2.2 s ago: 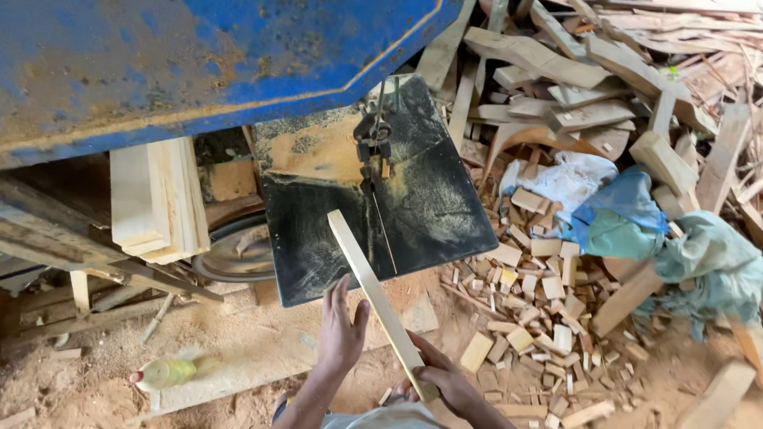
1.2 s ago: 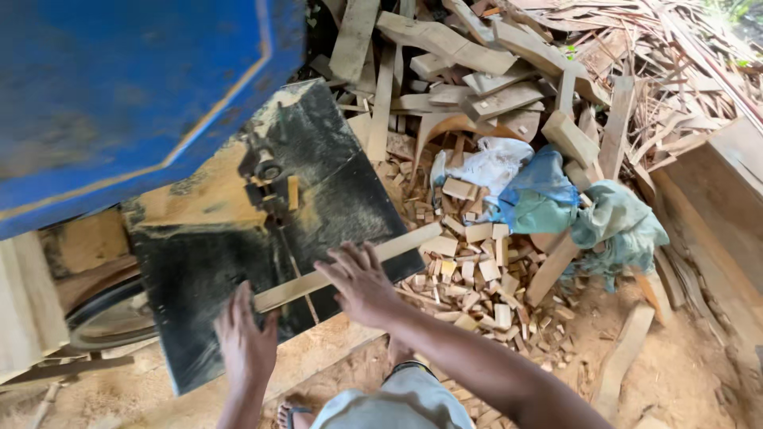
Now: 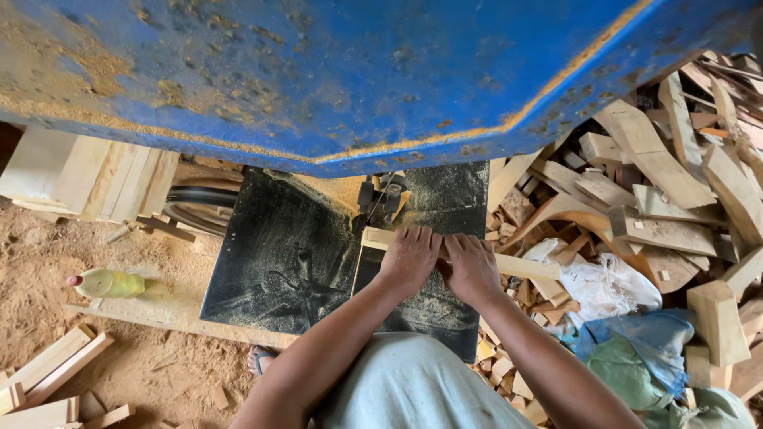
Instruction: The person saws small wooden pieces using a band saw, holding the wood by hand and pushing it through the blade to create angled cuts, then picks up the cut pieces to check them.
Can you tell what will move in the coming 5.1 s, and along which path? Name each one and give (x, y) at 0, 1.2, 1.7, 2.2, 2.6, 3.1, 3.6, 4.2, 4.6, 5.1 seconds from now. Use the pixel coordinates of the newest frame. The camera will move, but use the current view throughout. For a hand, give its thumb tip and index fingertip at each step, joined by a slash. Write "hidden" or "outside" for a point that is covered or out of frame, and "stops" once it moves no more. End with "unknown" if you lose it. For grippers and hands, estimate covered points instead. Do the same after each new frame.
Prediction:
right hand: (437, 263)/(445, 241) (441, 253)/(448, 241) (441, 252)/(445, 240) (442, 253)/(446, 239) (441, 254)/(445, 239) (436, 256)/(445, 242) (437, 256)/(444, 244) (437, 255)/(443, 238) (438, 249)/(444, 235) (438, 248)/(443, 233)

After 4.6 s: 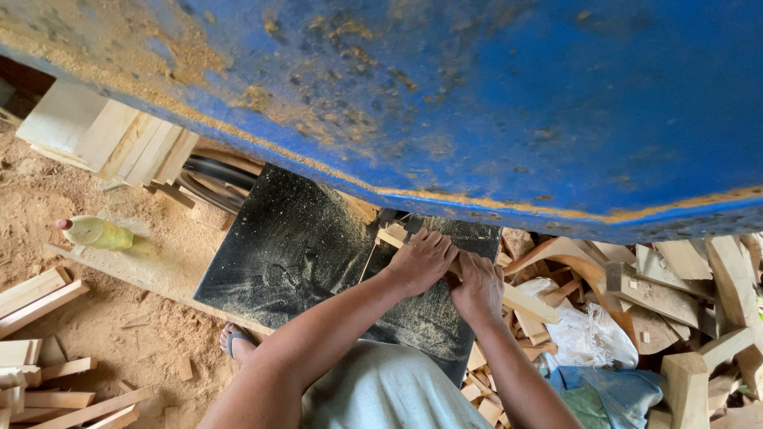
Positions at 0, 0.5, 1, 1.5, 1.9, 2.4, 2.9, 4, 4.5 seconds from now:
long pale wooden strip: (469, 275) (469, 273) (474, 274) (468, 307) (482, 312) (457, 314) (451, 340) (462, 289) (463, 286)
left hand: (438, 268)/(444, 249) (440, 266)/(443, 247) (438, 265)/(441, 246) (373, 287)/(364, 246) (407, 350)/(418, 321) (369, 346)/(377, 323) (359, 296)/(358, 280) (372, 245)/(372, 236) (372, 243)/(370, 234)
right hand: (449, 270)/(458, 257) (450, 269)/(459, 255) (452, 264)/(461, 256) (472, 337)/(490, 319) (485, 301)/(523, 285) (459, 316)/(474, 297) (413, 332)/(427, 309) (423, 279)/(434, 257) (423, 275)/(436, 253)

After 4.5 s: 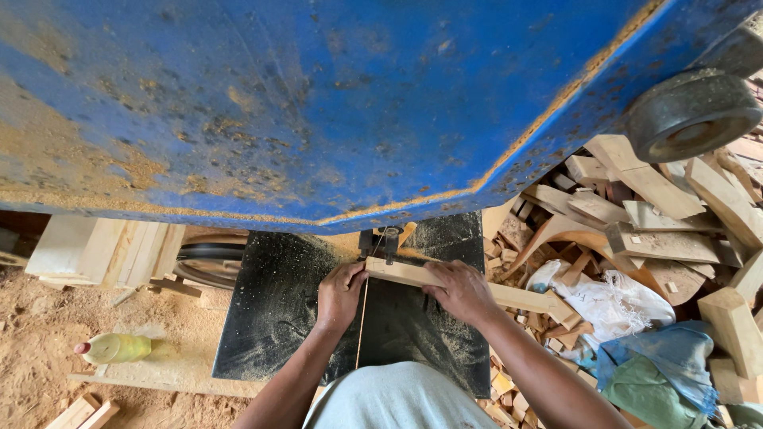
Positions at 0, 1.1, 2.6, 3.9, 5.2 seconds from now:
long pale wooden strip: (460, 286) (457, 279) (463, 279) (463, 306) (462, 301)
left hand: (366, 272)/(361, 265) (363, 268)/(359, 261) (364, 258)/(370, 249) (428, 307)/(451, 261) (424, 297)/(438, 258)
right hand: (422, 287)/(428, 264) (421, 282)/(425, 259) (424, 279)/(431, 257) (441, 304)/(447, 296) (443, 299)/(445, 283)

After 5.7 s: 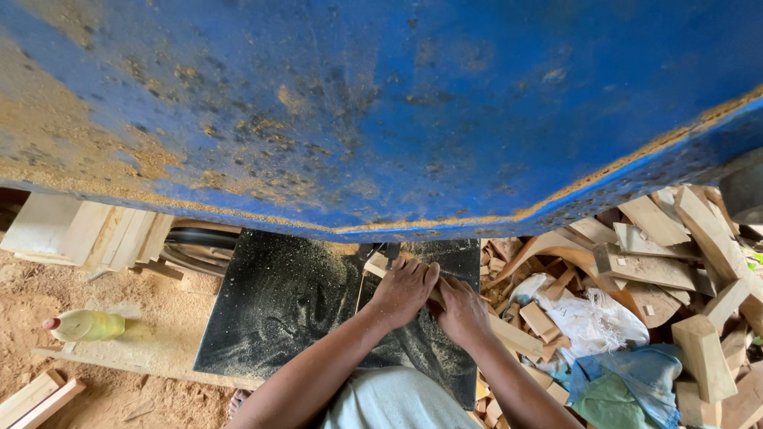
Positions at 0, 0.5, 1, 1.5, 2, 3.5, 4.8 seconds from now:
long pale wooden strip: (453, 305) (453, 306) (452, 308) (452, 307) (454, 341) (348, 364) outside
left hand: (419, 295)/(433, 261) (420, 295)/(433, 261) (418, 294)/(433, 263) (420, 293)/(434, 263) (412, 320)/(438, 284) outside/(321, 389) outside
right hand: (435, 303)/(439, 287) (428, 306)/(438, 288) (428, 304)/(438, 294) (425, 301)/(436, 283) (431, 332)/(438, 309) (322, 366)/(377, 331) (419, 417)/(391, 407)

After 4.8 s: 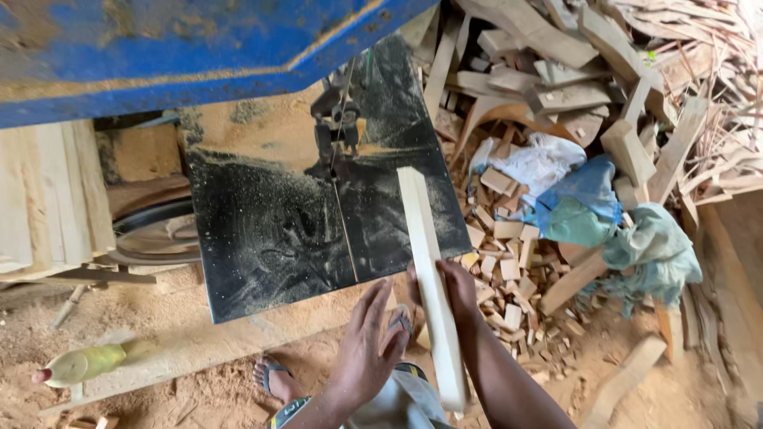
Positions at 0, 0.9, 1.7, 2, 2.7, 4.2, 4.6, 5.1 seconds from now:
long pale wooden strip: (432, 286) (428, 244) (354, 260) (352, 253) stops
left hand: (405, 331)/(385, 282) (417, 341)/(400, 299) (377, 361)/(344, 313) (371, 360)/(339, 309) (368, 355)/(338, 301) (368, 353)/(338, 298) stops
right hand: (443, 261)/(417, 268) (425, 222)/(448, 191) (338, 266)/(367, 215) (339, 260)/(363, 206) (336, 255)/(358, 203) stops

